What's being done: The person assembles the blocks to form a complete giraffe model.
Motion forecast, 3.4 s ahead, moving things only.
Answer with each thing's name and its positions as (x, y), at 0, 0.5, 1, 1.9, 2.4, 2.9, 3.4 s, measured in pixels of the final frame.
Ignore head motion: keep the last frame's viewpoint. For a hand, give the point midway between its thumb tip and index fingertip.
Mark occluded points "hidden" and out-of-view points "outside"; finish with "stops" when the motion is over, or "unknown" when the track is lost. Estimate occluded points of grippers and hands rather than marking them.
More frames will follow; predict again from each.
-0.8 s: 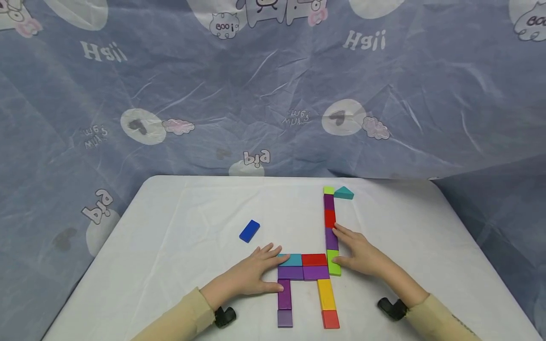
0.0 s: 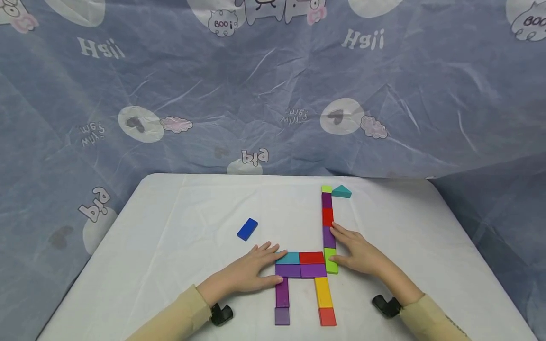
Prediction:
blue rectangular block: (247, 228) (247, 228) (247, 228) (255, 246) (262, 261) stops
left hand: (290, 265) (267, 236) (254, 228) (258, 249) (266, 264) stops

